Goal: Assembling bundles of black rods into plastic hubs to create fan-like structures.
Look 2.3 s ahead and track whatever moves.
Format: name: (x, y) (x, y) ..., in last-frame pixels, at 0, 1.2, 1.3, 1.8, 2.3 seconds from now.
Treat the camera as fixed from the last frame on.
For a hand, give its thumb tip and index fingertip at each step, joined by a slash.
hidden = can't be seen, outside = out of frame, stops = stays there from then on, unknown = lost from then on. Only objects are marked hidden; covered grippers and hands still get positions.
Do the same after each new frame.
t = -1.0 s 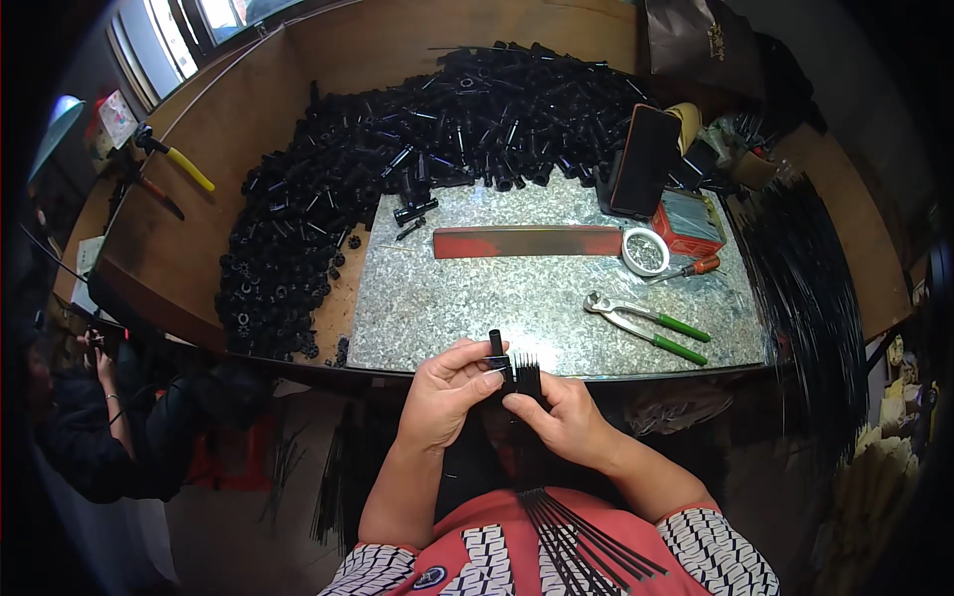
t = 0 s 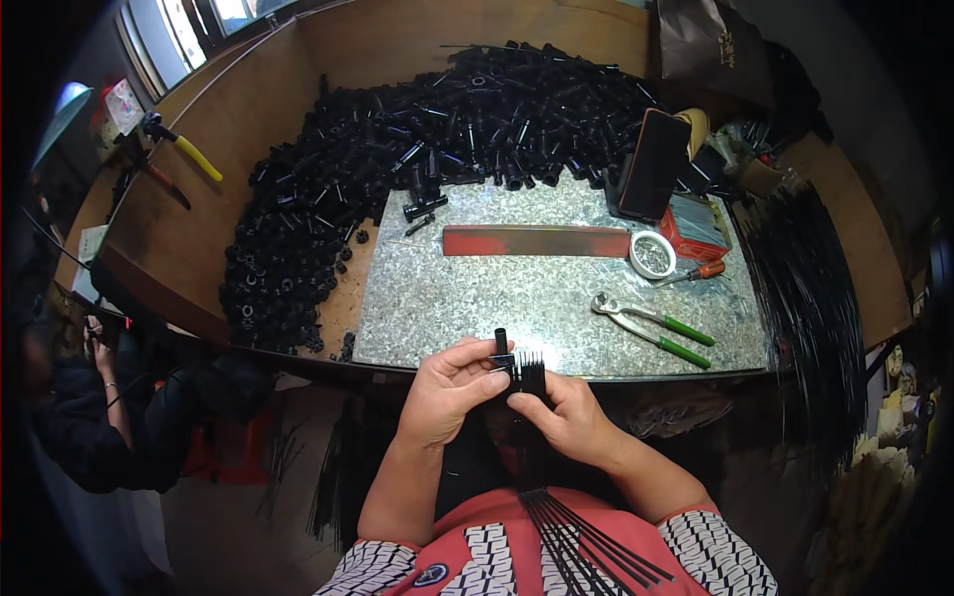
left hand: (505, 378)/(511, 344) (503, 368)/(514, 338) (503, 369)/(511, 339) (501, 361)/(521, 349) (490, 353)/(520, 345)

